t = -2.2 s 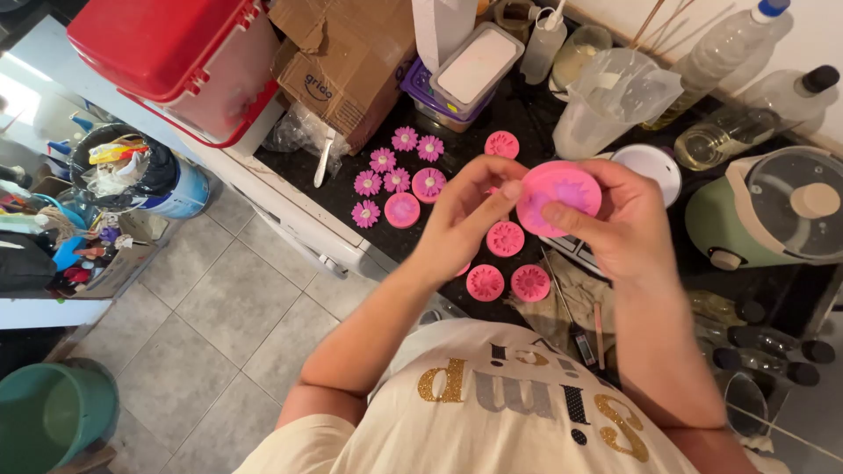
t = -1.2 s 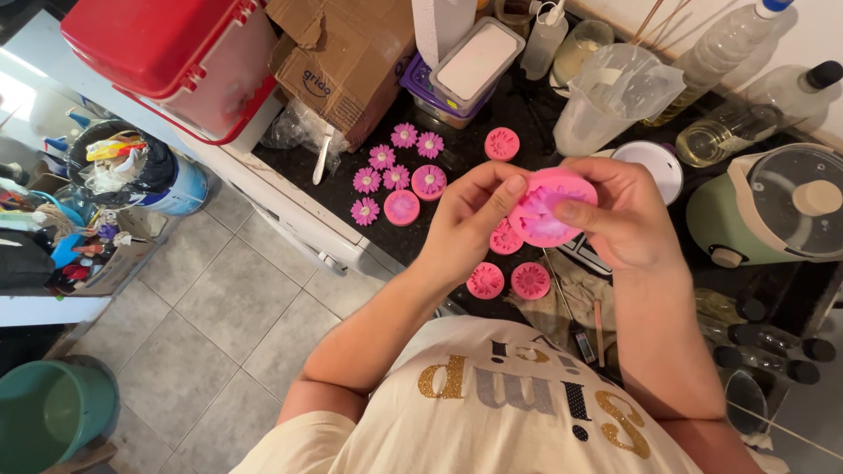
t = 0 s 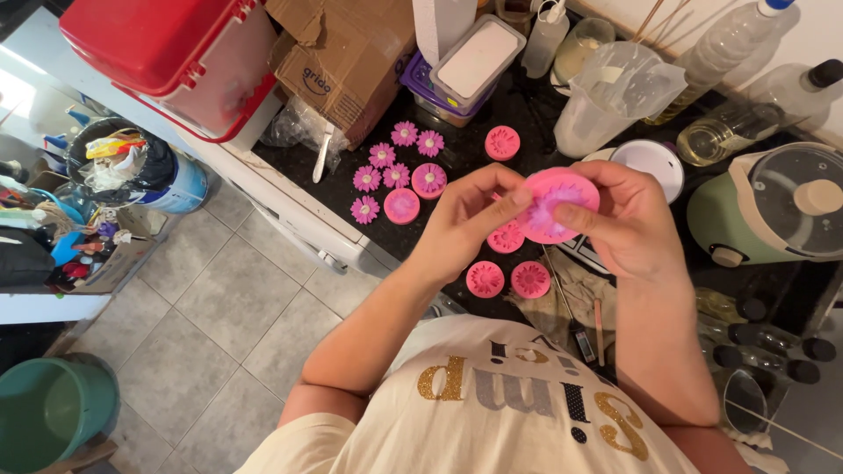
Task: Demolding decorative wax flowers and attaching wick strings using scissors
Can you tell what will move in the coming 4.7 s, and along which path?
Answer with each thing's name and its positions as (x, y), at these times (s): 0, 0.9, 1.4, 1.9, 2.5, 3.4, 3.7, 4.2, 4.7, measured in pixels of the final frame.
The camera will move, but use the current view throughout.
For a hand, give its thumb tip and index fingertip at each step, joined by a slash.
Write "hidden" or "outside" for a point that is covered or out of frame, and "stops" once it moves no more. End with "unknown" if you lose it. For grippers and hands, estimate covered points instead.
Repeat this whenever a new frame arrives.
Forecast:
pink silicone mold: (556, 205) (562, 202) (557, 208) (550, 196) (541, 187) (549, 197) (548, 180) (548, 207) (539, 199)
purple wax flower: (555, 207) (566, 202) (559, 208) (551, 196) (541, 188) (552, 197) (550, 177) (552, 208) (542, 199)
left hand: (534, 195)/(537, 201) (520, 177)/(543, 190) (530, 184)/(540, 191) (523, 186)/(531, 195) (505, 178)/(519, 194) (520, 177)/(529, 183) (509, 175)/(521, 180) (508, 184)/(529, 190) (508, 176)/(519, 182)
right hand: (545, 217)/(553, 180) (540, 217)/(553, 177) (542, 231)/(563, 182) (533, 198)/(544, 174) (534, 198)/(547, 169) (540, 217)/(553, 180) (551, 188)/(555, 155) (548, 229)/(550, 185) (575, 179)/(561, 170)

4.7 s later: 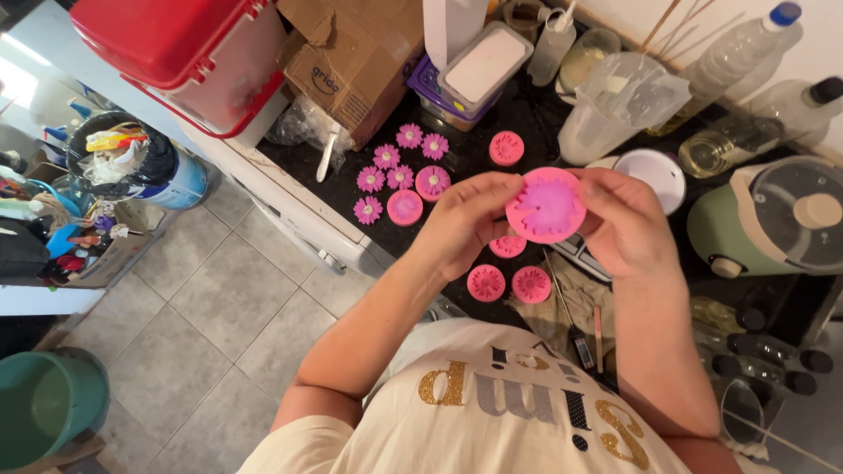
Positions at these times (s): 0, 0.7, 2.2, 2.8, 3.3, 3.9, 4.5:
pink silicone mold: (545, 205) (513, 192) (415, 170) (395, 232) (473, 167) (466, 169) (466, 169)
pink silicone mold: (404, 207) (404, 207) (404, 207) (404, 207) (404, 207) (412, 207) (547, 204)
purple wax flower: (548, 205) (525, 197) (534, 193) (464, 216) stops
purple wax flower: (404, 205) (404, 205) (404, 205) (404, 205) (404, 205) (413, 207) (550, 206)
left hand: (516, 182)/(526, 188) (505, 191)/(508, 184) (414, 177)/(405, 167) (376, 227)/(379, 226) (398, 224)/(373, 204) (419, 214)/(382, 175) (491, 210)/(492, 203)
right hand: (582, 186)/(567, 177) (536, 210)/(568, 185) (541, 192)/(544, 177) (463, 201)/(470, 190) (485, 159)/(484, 146) (475, 156)/(482, 151) (550, 205)/(559, 188)

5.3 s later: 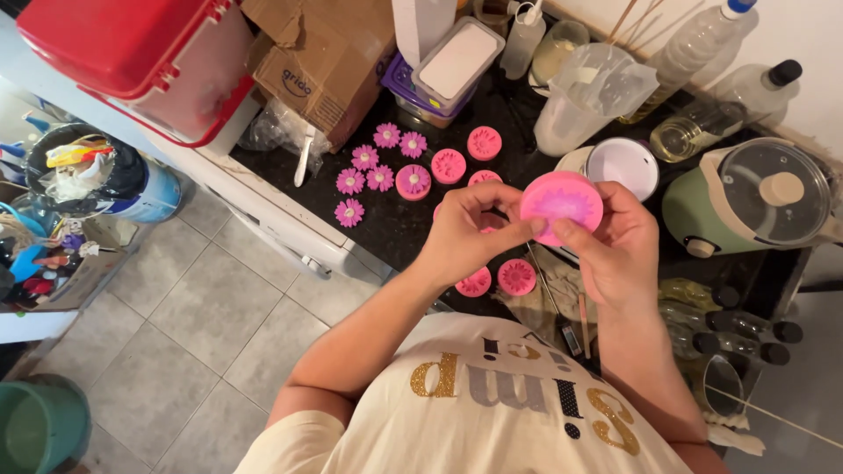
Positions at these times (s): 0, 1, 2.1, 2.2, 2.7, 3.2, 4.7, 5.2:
pink silicone mold: (561, 208) (566, 227) (572, 224) (566, 224) (568, 216) (560, 199) (557, 214) (555, 205)
purple wax flower: (562, 209) (568, 231) (576, 224) (572, 223) (572, 218) (566, 202) (561, 215) (558, 206)
left hand: (542, 230)/(535, 209) (545, 236)/(541, 215) (536, 213)/(539, 218) (522, 211)/(542, 222) (543, 203)/(540, 209) (530, 198)/(534, 203) (537, 189)/(542, 203) (534, 197)/(533, 194)
right hand: (550, 224)/(574, 197) (561, 237)/(577, 212) (548, 234)/(568, 206) (543, 232)/(558, 200) (549, 232)/(576, 190) (551, 204)/(570, 182) (551, 221)/(571, 183) (545, 213)/(566, 182)

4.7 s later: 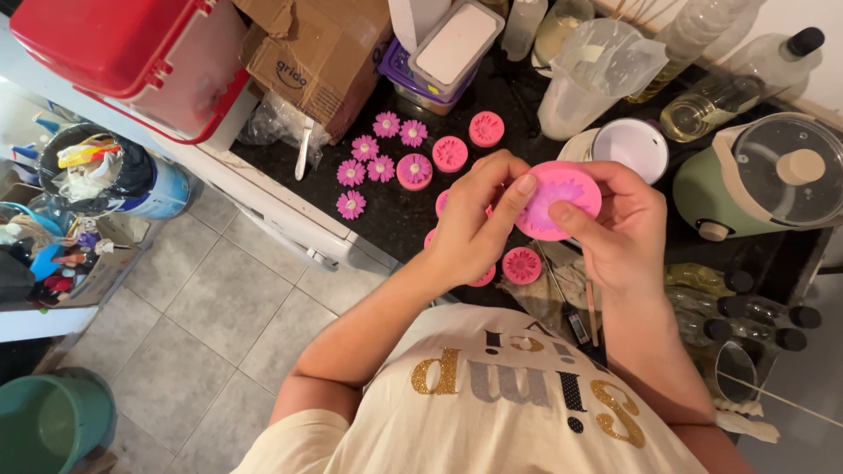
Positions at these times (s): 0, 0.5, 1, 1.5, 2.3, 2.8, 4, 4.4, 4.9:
pink silicone mold: (556, 200) (553, 191) (550, 181) (548, 201) (538, 173) (538, 202) stops
purple wax flower: (557, 201) (555, 192) (550, 183) (554, 201) (538, 176) (536, 203) (541, 206) stops
left hand: (530, 176)/(536, 189) (527, 184)/(528, 180) (506, 172)/(522, 187) (514, 173)/(540, 183) (500, 170)/(516, 175) (507, 174)/(523, 193) (529, 186)/(531, 186) (511, 186)/(519, 187) (514, 181)/(523, 182)
right hand: (548, 207)/(568, 167) (542, 200)/(564, 167) (556, 195)/(566, 162) (535, 223)/(551, 179) (539, 190)/(545, 159) (540, 207)/(538, 175) (541, 213)/(540, 169) (557, 189)/(537, 173) (526, 233)/(538, 193)

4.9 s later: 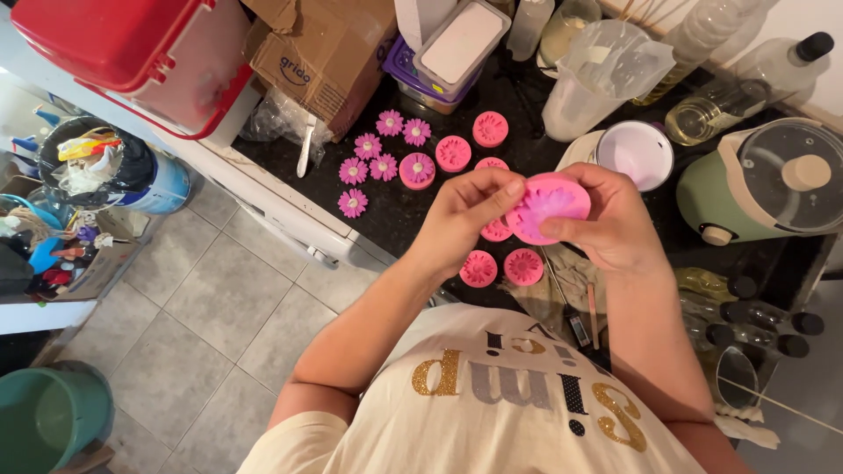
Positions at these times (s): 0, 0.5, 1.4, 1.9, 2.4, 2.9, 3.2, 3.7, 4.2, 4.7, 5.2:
pink silicone mold: (548, 208) (527, 199) (517, 222) (534, 186) (511, 181) (512, 191) (509, 199) (456, 190) (391, 230) (403, 205) (399, 200)
purple wax flower: (552, 208) (526, 199) (515, 218) (531, 192) (514, 185) (519, 195) (520, 201) (542, 188) (505, 184) (512, 183) (436, 200)
left hand: (521, 184)/(530, 185) (503, 173)/(510, 175) (504, 206)/(505, 207) (502, 187)/(507, 184) (496, 178)/(499, 171) (507, 193)/(496, 172) (499, 190)/(499, 175) (442, 179)/(438, 169) (376, 213)/(382, 210) (387, 187)/(383, 190) (464, 236)/(446, 186)
right hand: (531, 237)/(544, 196) (540, 194)/(536, 183) (504, 240)/(508, 195) (548, 209)/(540, 161) (530, 196)/(558, 165) (504, 214)/(538, 167) (494, 222)/(533, 171) (572, 180)/(538, 171) (558, 173)/(508, 174) (540, 187)/(529, 185) (468, 208)/(458, 193)

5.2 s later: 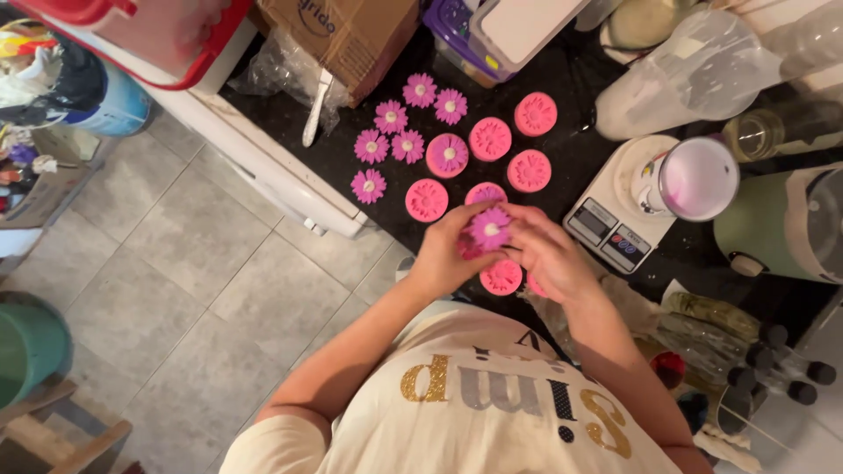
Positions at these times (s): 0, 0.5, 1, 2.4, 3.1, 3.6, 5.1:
purple wax flower: (490, 229) (441, 206) (445, 205) (462, 196) (543, 73) stops
pink silicone mold: (535, 113) (532, 111) (537, 70) stops
left hand: (506, 261)/(494, 202) (460, 230)/(435, 186) (463, 231)/(440, 187) (477, 223)/(460, 175) (441, 222)/(424, 192) (438, 223)/(426, 198) (434, 225)/(426, 201)
right hand: (514, 228)/(502, 205) (517, 134)/(540, 85) (529, 98)/(551, 59) (521, 142)/(547, 132) (556, 69)/(567, 60) (512, 222)/(495, 173) (451, 179)/(442, 123)

